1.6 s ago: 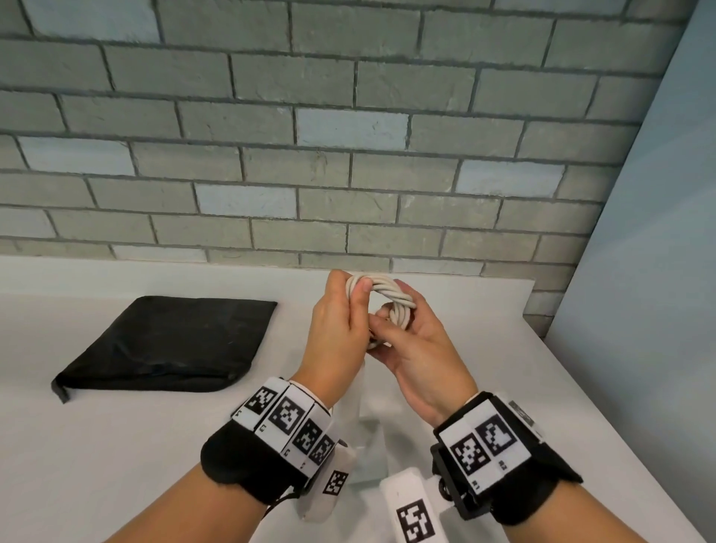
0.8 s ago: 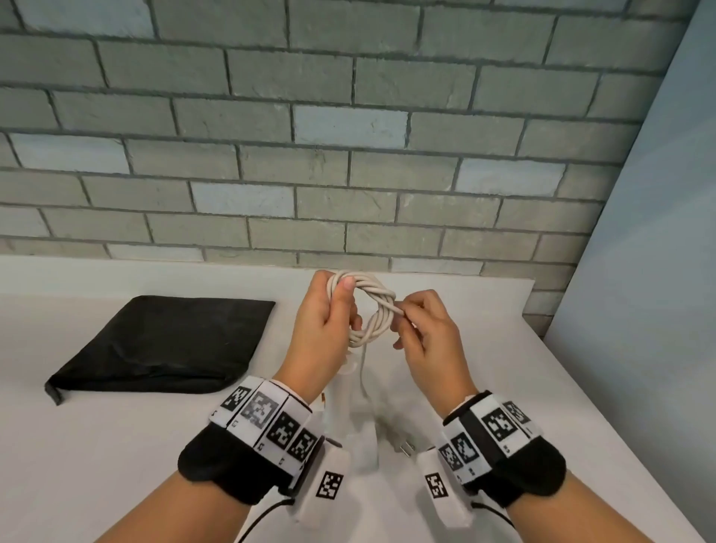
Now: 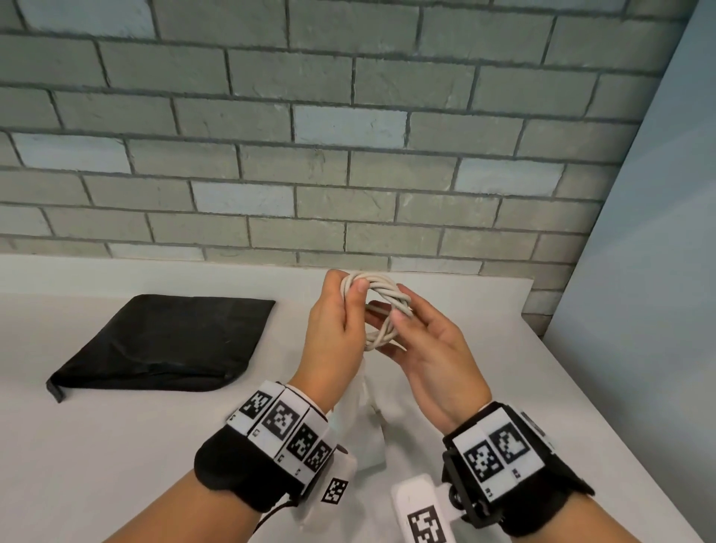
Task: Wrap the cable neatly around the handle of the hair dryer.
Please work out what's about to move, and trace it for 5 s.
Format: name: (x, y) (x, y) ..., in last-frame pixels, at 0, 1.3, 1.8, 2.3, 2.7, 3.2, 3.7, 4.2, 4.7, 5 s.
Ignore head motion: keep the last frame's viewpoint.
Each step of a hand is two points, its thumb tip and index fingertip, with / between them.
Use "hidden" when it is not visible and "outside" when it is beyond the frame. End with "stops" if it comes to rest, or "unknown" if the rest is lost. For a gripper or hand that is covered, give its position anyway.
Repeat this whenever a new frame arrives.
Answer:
white hair dryer: (360, 428) (358, 417) (355, 410) (358, 418) (361, 417) (365, 431) stops
coiled white power cord: (378, 307) (377, 294) (384, 295) (396, 318) (389, 319) (382, 348) (393, 321) (382, 307) (387, 303) (391, 308)
left hand: (360, 277)/(364, 287) (357, 260)/(362, 269) (361, 264)/(369, 290) (377, 276)/(392, 295) (375, 278)/(385, 304) (384, 277)/(392, 308) (384, 281)/(392, 307) (374, 284)/(374, 296) (373, 280)/(367, 287) (380, 282)/(369, 296)
right hand: (392, 312)/(388, 284) (431, 305)/(407, 313) (385, 375)/(378, 395) (389, 305)/(381, 325) (388, 322)/(384, 301) (392, 320)/(395, 323) (399, 317)/(400, 309) (395, 316)/(386, 303) (410, 277)/(404, 276) (402, 300)/(391, 306)

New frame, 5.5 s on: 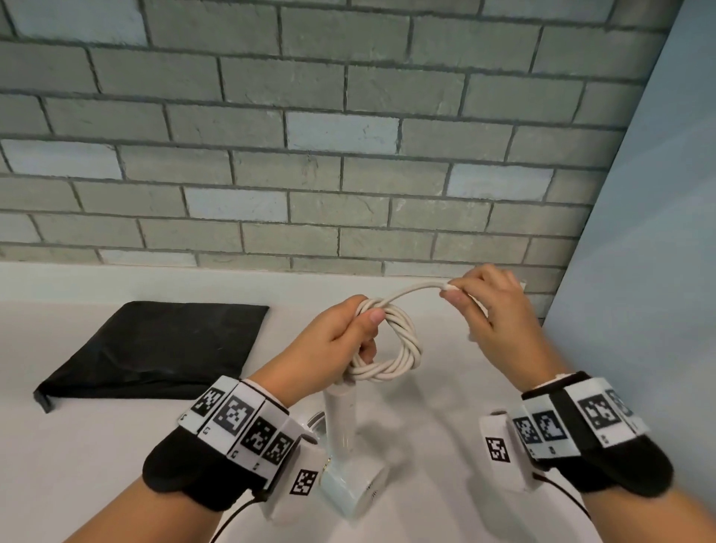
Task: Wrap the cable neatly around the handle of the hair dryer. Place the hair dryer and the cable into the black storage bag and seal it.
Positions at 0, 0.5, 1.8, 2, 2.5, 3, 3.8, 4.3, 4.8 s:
white hair dryer: (348, 450) (346, 446) (343, 450) (339, 443) (319, 455) (353, 401) (340, 444) stops
coiled white power cord: (387, 339) (386, 333) (353, 323) (346, 314) (338, 330) (260, 397) (265, 446) stops
black storage bag: (160, 350) (160, 350) (160, 350) (160, 350) (160, 350) (160, 350) (160, 350) (189, 370) (240, 380)
left hand: (380, 306)/(373, 331) (374, 297)/(377, 315) (349, 288)/(350, 311) (337, 279)/(343, 308) (331, 288)/(339, 316) (254, 368)/(267, 367) (186, 389)/(188, 387) (224, 353)/(248, 339) (139, 414)/(168, 384)
right hand: (446, 290)/(441, 293) (388, 317)/(372, 311) (410, 339)/(412, 334) (387, 355)/(386, 341) (300, 459)/(297, 406) (322, 428)/(308, 390) (311, 428)/(299, 405) (288, 355)/(275, 318) (308, 333)/(308, 327)

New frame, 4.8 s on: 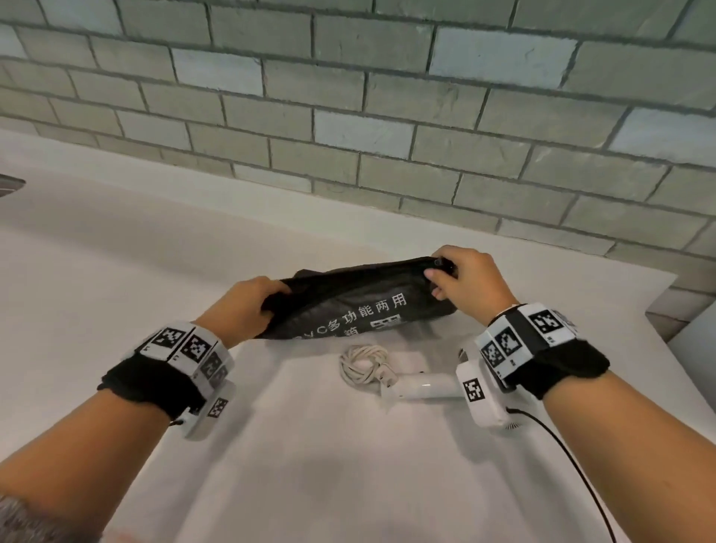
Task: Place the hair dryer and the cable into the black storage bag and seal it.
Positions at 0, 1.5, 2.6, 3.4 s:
white hair dryer: (439, 385) (390, 363) (458, 387) hidden
coiled white power cord: (366, 366) (331, 346) hidden hidden
black storage bag: (356, 300) (353, 348) (397, 348) (415, 361)
left hand: (268, 308)/(289, 289) (285, 344)/(324, 295) (287, 361)/(304, 363) (496, 418)/(468, 428)
right hand: (427, 271)/(425, 266) (376, 380)/(331, 335) (496, 358)/(509, 378) (481, 409)/(488, 413)

